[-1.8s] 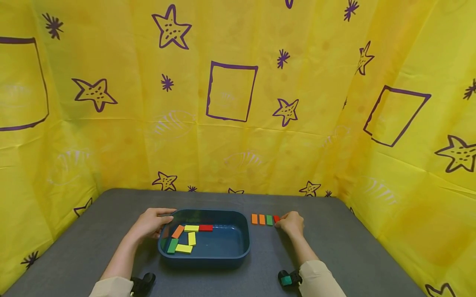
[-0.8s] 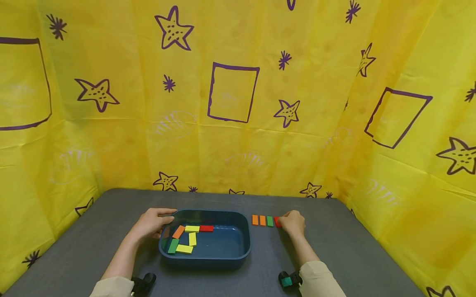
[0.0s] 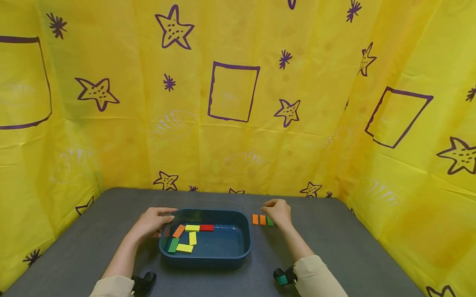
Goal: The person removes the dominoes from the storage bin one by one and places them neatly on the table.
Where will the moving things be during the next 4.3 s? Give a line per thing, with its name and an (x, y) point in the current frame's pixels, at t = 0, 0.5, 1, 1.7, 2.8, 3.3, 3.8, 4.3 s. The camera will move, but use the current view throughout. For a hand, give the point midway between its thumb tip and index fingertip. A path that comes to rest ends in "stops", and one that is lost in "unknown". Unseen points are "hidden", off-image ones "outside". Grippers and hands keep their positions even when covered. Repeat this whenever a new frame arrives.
red domino: (207, 228) (207, 228) (207, 228) (207, 228) (206, 230) (206, 223) (212, 212) (228, 203)
right hand: (261, 209) (241, 207) (219, 213) (207, 229) (207, 233) (206, 225) (212, 213) (228, 205)

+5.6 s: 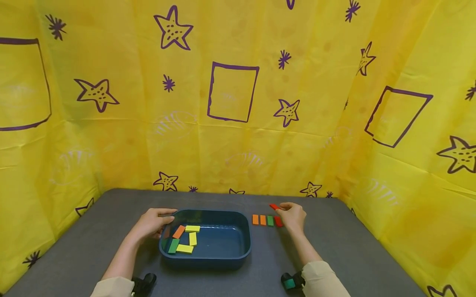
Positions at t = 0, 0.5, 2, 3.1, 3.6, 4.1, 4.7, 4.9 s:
red domino: (275, 206) (283, 213) (286, 220) hidden (286, 221) stops
right hand: (277, 209) (287, 216) (286, 227) (275, 211) (252, 203) (215, 207) (191, 225) (189, 230)

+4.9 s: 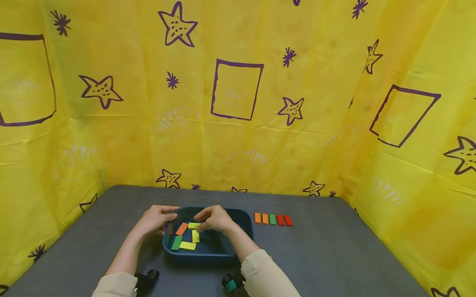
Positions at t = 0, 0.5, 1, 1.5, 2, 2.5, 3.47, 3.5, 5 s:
yellow domino: (196, 236) (195, 235) (195, 236) (194, 236) (194, 229) (197, 218) (215, 207) (215, 206) (270, 198)
right hand: (192, 228) (190, 237) (191, 239) (189, 239) (190, 230) (192, 220) (210, 208) (211, 208) (268, 199)

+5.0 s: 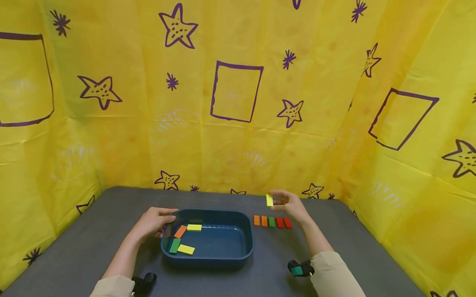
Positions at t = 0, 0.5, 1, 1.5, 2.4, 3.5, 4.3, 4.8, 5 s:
yellow domino: (269, 200) (282, 208) (290, 213) (295, 221) stops
right hand: (268, 201) (280, 209) (290, 216) (296, 222) (295, 225) (292, 214) (260, 205) (239, 208) (227, 211)

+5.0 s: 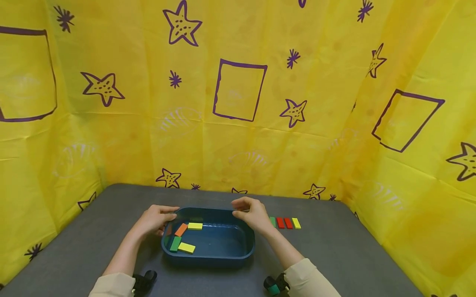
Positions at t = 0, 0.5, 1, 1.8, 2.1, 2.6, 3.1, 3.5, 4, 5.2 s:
yellow domino: (187, 247) (187, 247) (187, 247) (186, 246) (186, 247) (187, 242) (195, 231) (205, 220) (218, 211) (253, 202)
right hand: (229, 210) (198, 222) (183, 243) (184, 252) (184, 251) (186, 247) (194, 236) (203, 224) (216, 214) (252, 206)

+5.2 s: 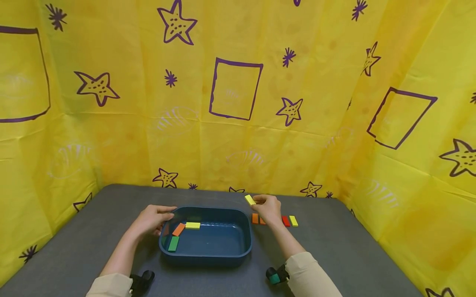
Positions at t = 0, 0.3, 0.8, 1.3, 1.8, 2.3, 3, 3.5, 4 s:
yellow domino: (251, 200) (261, 200) (284, 204) (299, 210) (300, 219) stops
right hand: (249, 204) (260, 204) (285, 207) (300, 215) (303, 221) (302, 223) (302, 224) (303, 226) (302, 214)

